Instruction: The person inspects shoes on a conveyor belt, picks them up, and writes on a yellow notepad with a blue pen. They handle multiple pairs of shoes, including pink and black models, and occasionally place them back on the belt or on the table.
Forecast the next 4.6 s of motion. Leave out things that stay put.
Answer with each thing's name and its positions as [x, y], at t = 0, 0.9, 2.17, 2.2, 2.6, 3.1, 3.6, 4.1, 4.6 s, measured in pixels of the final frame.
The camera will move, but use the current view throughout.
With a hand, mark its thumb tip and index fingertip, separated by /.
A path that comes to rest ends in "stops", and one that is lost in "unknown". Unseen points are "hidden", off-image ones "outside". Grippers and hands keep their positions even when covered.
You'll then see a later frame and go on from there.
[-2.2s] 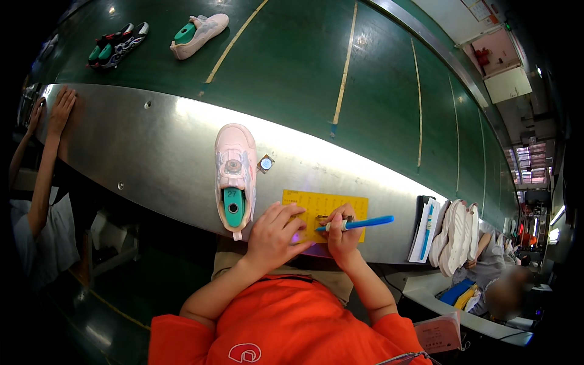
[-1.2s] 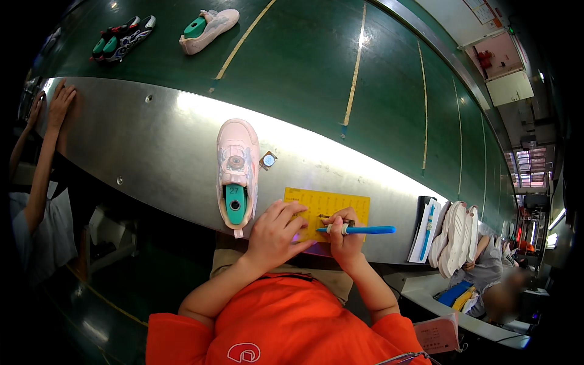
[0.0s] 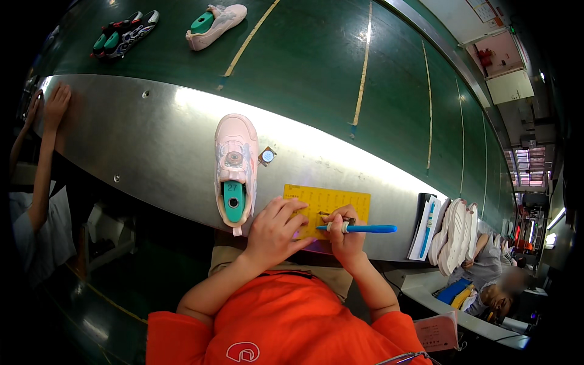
blue pen with banded metal clip: [355, 228] [355, 229] [383, 258] [380, 264] [383, 255] [404, 208] stops
blue pen with banded metal clip: [428, 228] [428, 228] [428, 228] [428, 228] [428, 228] [424, 225] [405, 257] [333, 284] [344, 290]
left hand: [310, 235]/[301, 225] [309, 232]/[302, 224] [319, 260]/[318, 233] [322, 266]/[323, 237] [356, 259]/[360, 250] [388, 218]/[388, 205] [359, 270]/[366, 247] [316, 267]/[320, 261] [321, 263]/[329, 265]
right hand: [336, 215]/[333, 219] [333, 216]/[331, 219] [361, 252]/[363, 244] [354, 260]/[359, 251] [384, 254]/[385, 238] [417, 235]/[431, 229] [405, 267]/[403, 254] [346, 298]/[330, 288] [324, 276]/[328, 274]

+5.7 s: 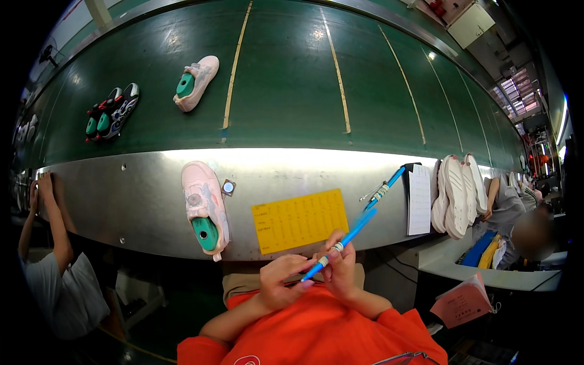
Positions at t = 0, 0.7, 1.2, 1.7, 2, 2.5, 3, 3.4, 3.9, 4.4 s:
yellow paper form: [300, 221] [300, 221] [300, 221] [300, 221] [300, 221] [300, 221] [295, 236] [305, 257] [325, 281] [331, 294]
blue pen with banded metal clip: [339, 246] [335, 272] [329, 277] [331, 269] [329, 268] [336, 260] [331, 217] [339, 251] [383, 316] [394, 332]
left hand: [310, 277]/[311, 258] [301, 269]/[308, 257] [295, 263]/[304, 259] [302, 272]/[306, 262] [299, 269]/[305, 255] [295, 261]/[298, 247] [294, 266]/[287, 255] [276, 279]/[281, 274] [288, 317]/[292, 305] [294, 334]/[298, 322]
right hand: [331, 249]/[330, 247] [313, 270]/[320, 261] [303, 272]/[311, 265] [310, 266]/[315, 260] [307, 265]/[314, 258] [311, 252]/[319, 246] [304, 218]/[310, 215] [316, 252]/[321, 248] [348, 308]/[361, 301] [358, 324]/[371, 319]

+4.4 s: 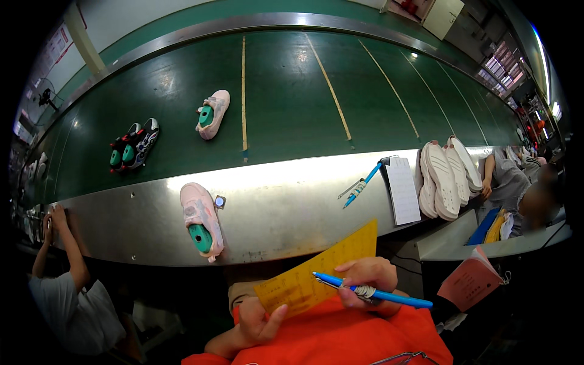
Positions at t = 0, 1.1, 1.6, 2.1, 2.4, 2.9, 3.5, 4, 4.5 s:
yellow paper form: [318, 273] [280, 237] stops
blue pen with banded metal clip: [370, 292] [354, 275] [312, 298] [307, 305] [306, 312] [302, 316] [301, 322] [305, 321] [299, 304]
left hand: [284, 307]/[288, 297] [282, 271]/[265, 252] [299, 291]/[291, 287] [295, 290]/[287, 285] [293, 299]/[281, 294] [293, 306]/[275, 301] [294, 317]/[273, 308] [296, 319]/[282, 307] [294, 304]/[290, 295]
right hand: [337, 289]/[347, 282] [330, 275]/[337, 264] [314, 287]/[305, 277] [292, 295]/[289, 292] [289, 301]/[286, 299] [290, 306]/[282, 303] [289, 314]/[284, 313] [293, 314]/[287, 308] [297, 303]/[293, 305]

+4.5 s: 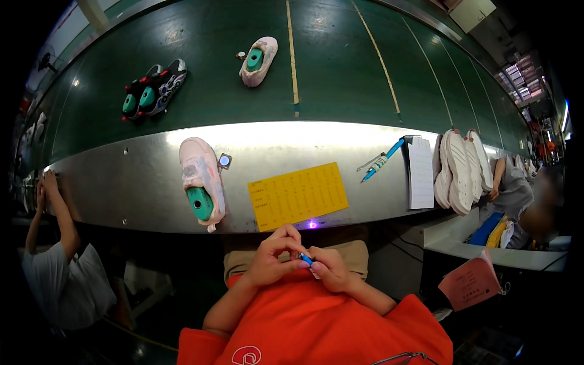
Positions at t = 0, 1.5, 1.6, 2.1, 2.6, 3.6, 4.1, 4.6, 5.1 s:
blue pen with banded metal clip: [313, 266] [324, 268] [328, 257] [339, 265] [295, 261] [302, 296] [285, 283] [309, 279] [335, 279]
left hand: [308, 267]/[306, 257] [306, 256]/[298, 250] [299, 247]/[290, 243] [311, 251]/[302, 243] [294, 259]/[294, 254] [298, 302]/[293, 295] [283, 287]/[275, 278] [292, 275]/[287, 265] [299, 270]/[284, 264]
right hand: [313, 265]/[306, 268] [327, 245]/[310, 261] [327, 243]/[305, 261] [318, 265]/[325, 244] [297, 271]/[294, 242] [299, 302]/[297, 298] [281, 286]/[282, 287] [312, 256]/[292, 272] [315, 296]/[312, 269]

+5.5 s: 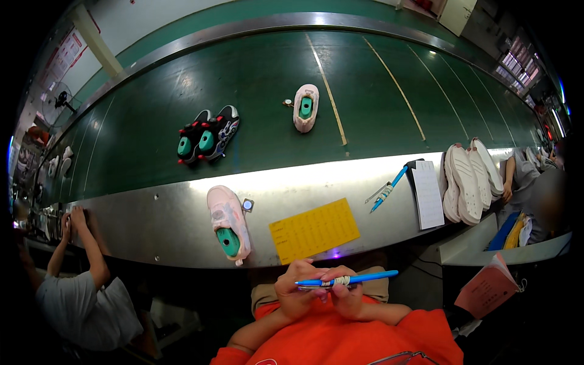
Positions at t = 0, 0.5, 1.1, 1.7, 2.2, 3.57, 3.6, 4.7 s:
yellow paper form: [315, 231] [315, 231] [315, 231] [315, 231] [315, 231] [334, 294] [335, 295] [322, 304]
blue pen with banded metal clip: [346, 279] [350, 283] [351, 273] [350, 294] [348, 299] [392, 314] [395, 316] [390, 330]
left hand: [325, 290]/[322, 273] [331, 292]/[324, 278] [329, 298]/[320, 267] [337, 311]/[336, 285] [333, 314]/[333, 291] [293, 321]/[296, 302] [293, 323]/[296, 303] [299, 337]/[300, 321]
right hand: [336, 286]/[324, 279] [332, 290]/[327, 281] [333, 283]/[332, 274] [333, 301]/[343, 291] [331, 308]/[340, 297] [352, 313]/[364, 304] [354, 315]/[367, 307] [348, 323]/[362, 314]

